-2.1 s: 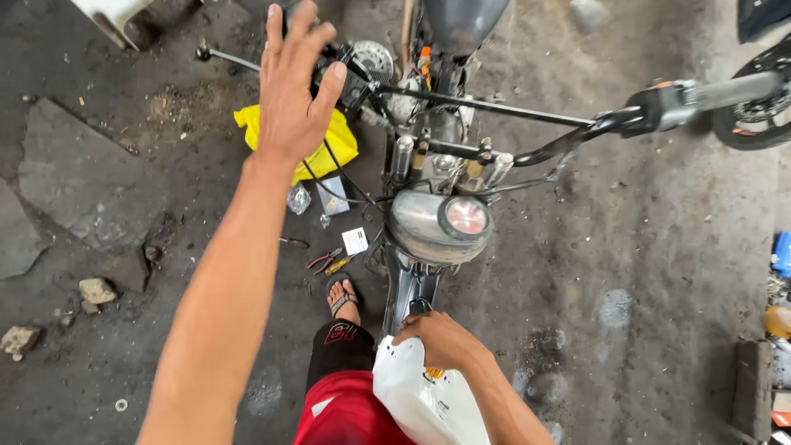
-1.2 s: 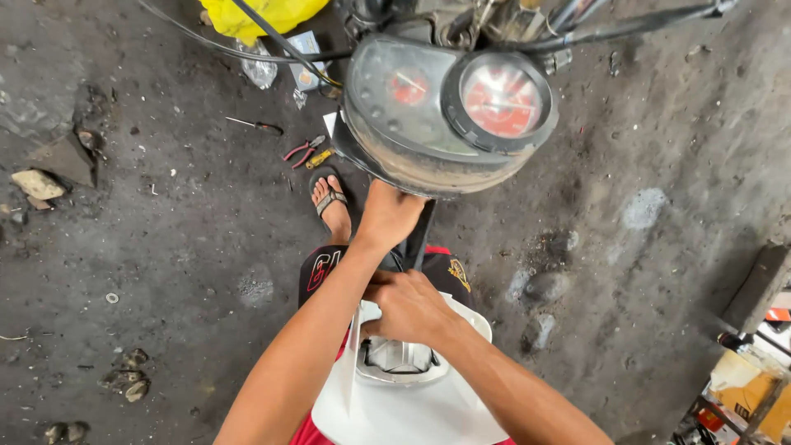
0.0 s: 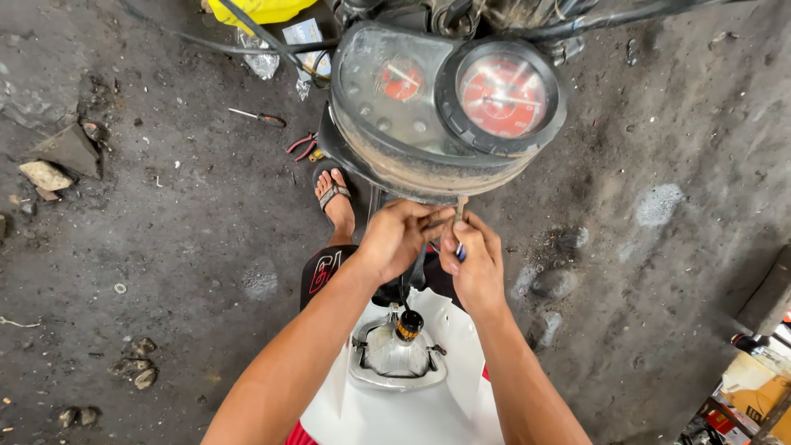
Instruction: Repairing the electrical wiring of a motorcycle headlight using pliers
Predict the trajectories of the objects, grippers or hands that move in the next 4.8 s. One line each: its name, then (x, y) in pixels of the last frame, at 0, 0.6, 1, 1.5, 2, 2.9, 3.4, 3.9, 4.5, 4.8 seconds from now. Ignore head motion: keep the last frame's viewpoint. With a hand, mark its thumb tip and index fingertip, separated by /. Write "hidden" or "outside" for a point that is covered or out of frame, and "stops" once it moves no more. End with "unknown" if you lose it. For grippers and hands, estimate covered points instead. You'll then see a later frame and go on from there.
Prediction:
headlight wire bundle with connectors: (442, 245) (448, 243) (459, 252) (442, 237) (457, 246) (460, 246) (463, 247) (465, 248) (463, 247) (465, 241)
left hand: (429, 212)/(434, 207) (459, 194)/(471, 218) (468, 189)/(472, 189) (454, 200)/(464, 213) (448, 193)/(461, 193) (441, 193)/(444, 194) (449, 199)/(448, 191) (460, 204)/(456, 190) (481, 211)/(465, 206) (479, 207)/(460, 194)
right hand: (456, 218)/(445, 239) (447, 255)/(439, 275) (489, 237)/(454, 249) (435, 251)/(436, 277) (519, 223)/(488, 223) (473, 245)/(464, 223) (487, 241)/(478, 236) (477, 226)/(472, 217) (470, 234)/(476, 229) (478, 229)/(480, 229)

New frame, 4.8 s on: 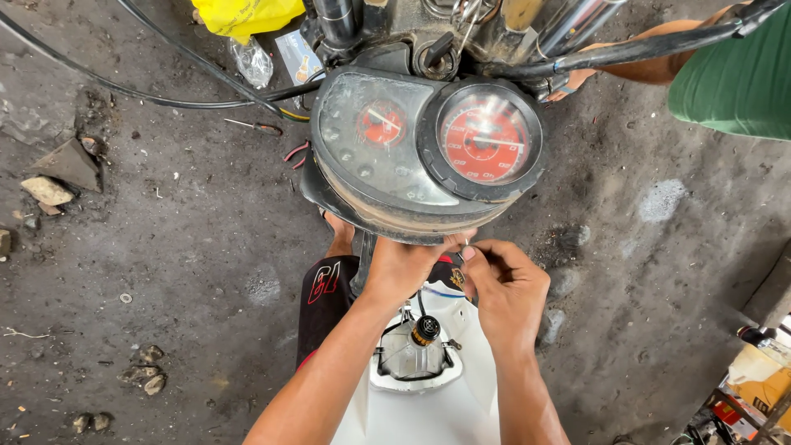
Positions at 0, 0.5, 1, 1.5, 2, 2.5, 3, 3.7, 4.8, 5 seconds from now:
headlight wire bundle with connectors: (457, 265) (453, 265) (454, 265) (453, 263) (452, 269) (440, 270) stops
left hand: (470, 233)/(451, 219) (467, 227)/(452, 213) (460, 223)/(447, 210) (452, 222)/(441, 208) (450, 223)/(442, 209) (457, 235)/(450, 221) (447, 234)/(441, 219) (438, 236)/(434, 220) (429, 225)/(428, 207) (435, 237)/(431, 231)
right hand: (471, 252)/(473, 251) (472, 249)/(463, 257) (473, 245)/(466, 252) (472, 241)/(468, 243) (470, 244)/(464, 246) (460, 250)/(462, 251) (460, 251)/(460, 248) (459, 249)/(457, 253) (454, 251)/(451, 247) (452, 254)/(455, 246)

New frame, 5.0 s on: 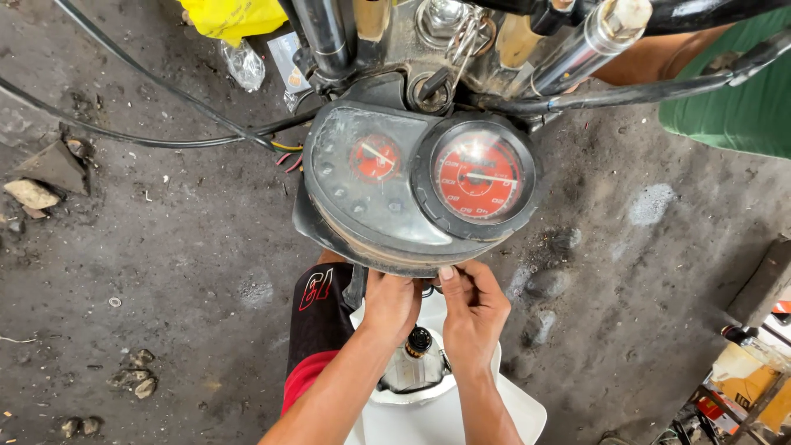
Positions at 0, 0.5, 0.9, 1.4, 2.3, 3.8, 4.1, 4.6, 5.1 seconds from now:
headlight wire bundle with connectors: (429, 288) (436, 288) (430, 287) (431, 286) (429, 289) (427, 288) (425, 290) (431, 296) (445, 289)
left hand: (429, 251)/(424, 245) (431, 259)/(428, 239) (422, 261)/(408, 240) (429, 258)/(433, 253) (424, 263)/(417, 263) (423, 264)/(434, 263) (428, 266)/(431, 280) (383, 265)/(400, 255) (423, 323)/(422, 309)
right hand: (446, 270)/(448, 261) (456, 264)/(451, 266) (450, 265)/(443, 269) (443, 277)/(445, 270) (443, 274)/(429, 292) (445, 277)/(439, 269) (441, 275)/(443, 297) (472, 271)/(476, 286) (469, 283)/(488, 255)

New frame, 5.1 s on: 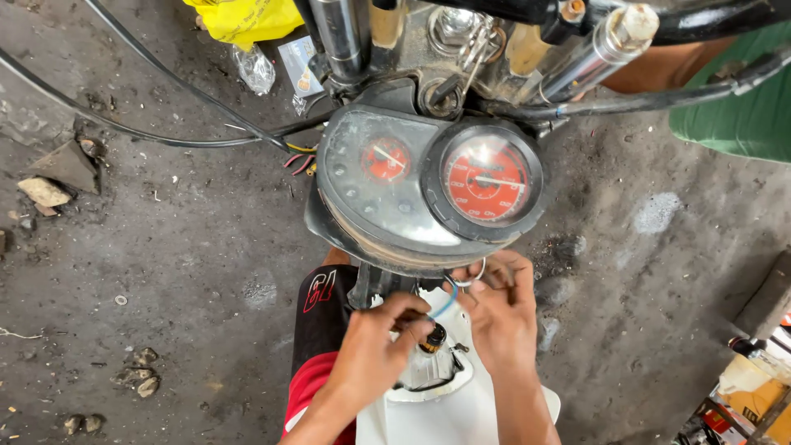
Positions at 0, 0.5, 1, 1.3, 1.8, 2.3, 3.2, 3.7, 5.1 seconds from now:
headlight wire bundle with connectors: (451, 292) (429, 303) (433, 311) (429, 324) (458, 296) (466, 293) (438, 295) (431, 271) (430, 267)
left hand: (429, 325)/(428, 311) (408, 291)/(417, 301) (431, 319)/(436, 307) (425, 324)/(418, 312) (407, 242)/(406, 241) (399, 230)/(387, 211) (402, 237)/(399, 234) (395, 231)/(396, 228) (401, 227)/(398, 210)
right hand: (475, 286)/(495, 258) (446, 306)/(445, 298) (440, 320)/(440, 315) (436, 326)/(436, 321) (468, 300)/(462, 289) (477, 298)/(470, 281) (443, 300)/(440, 280) (433, 273)/(432, 263) (418, 259)/(418, 246)

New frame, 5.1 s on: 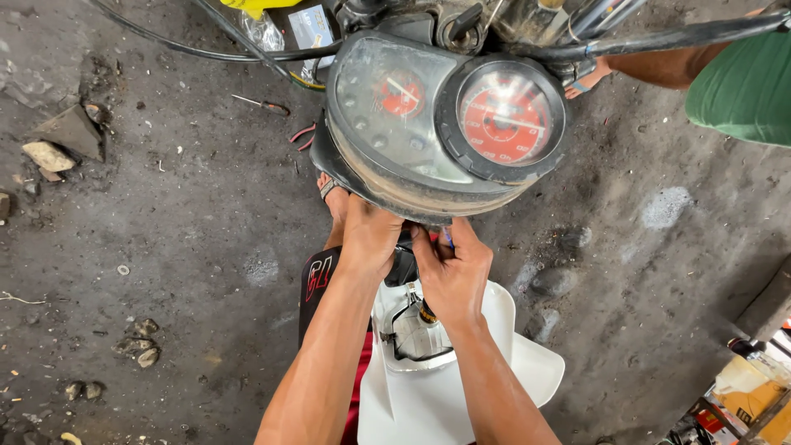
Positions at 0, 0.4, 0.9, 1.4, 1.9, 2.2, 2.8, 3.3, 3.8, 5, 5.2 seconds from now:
headlight wire bundle with connectors: (434, 237) (432, 238) (434, 240) (422, 246) (421, 248) (413, 251) (421, 251) (424, 246) (424, 244) (434, 245) (444, 246)
left hand: (406, 196)/(403, 180) (409, 197)/(396, 172) (405, 193)/(398, 197) (403, 221)/(416, 211) (401, 246)/(400, 240) (391, 276)/(391, 277) (414, 217)/(414, 219) (409, 205)/(414, 202) (420, 208)/(424, 209) (428, 220)/(438, 219) (412, 220)/(422, 213)
right hand: (422, 228)/(423, 214) (418, 227)/(422, 229) (416, 222)/(416, 230) (434, 227)/(424, 221) (429, 238)/(425, 237) (424, 243)/(418, 237) (430, 242)/(430, 266) (433, 245)/(425, 255) (428, 238)/(425, 229) (452, 244)/(447, 258) (460, 233)/(457, 230)

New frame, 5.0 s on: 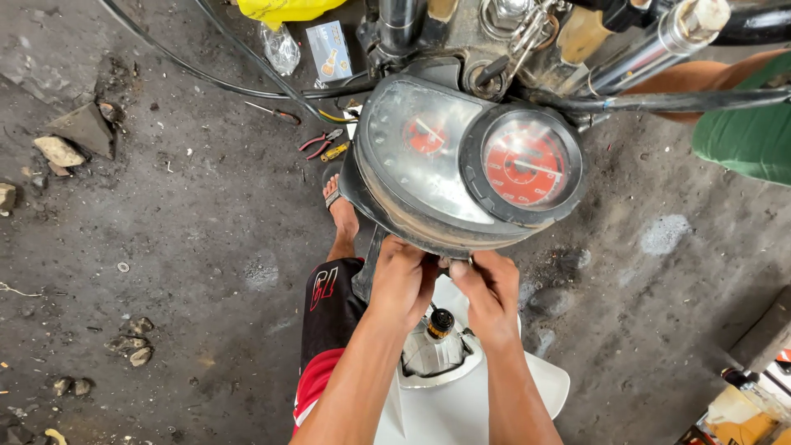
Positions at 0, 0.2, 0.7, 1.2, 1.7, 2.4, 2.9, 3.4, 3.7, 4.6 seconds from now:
headlight wire bundle with connectors: (444, 265) (453, 266) (455, 267) (445, 266) (425, 267) (440, 262) (443, 268) (436, 269) (431, 266) (440, 264)
left hand: (438, 239)/(448, 239) (423, 239)/(434, 232) (441, 242)/(437, 223) (443, 247)/(439, 232) (396, 289)/(411, 272) (427, 238)/(430, 233) (444, 262)/(450, 245) (396, 314)/(377, 300) (427, 232)/(428, 233) (427, 221)/(430, 199)
right hand: (461, 265)/(456, 279) (470, 254)/(467, 251) (475, 250)/(468, 244) (460, 250)/(458, 247) (435, 270)/(459, 292) (463, 245)/(455, 276) (467, 250)/(464, 277) (444, 264)/(448, 270) (446, 253)/(444, 274) (460, 254)/(454, 254)

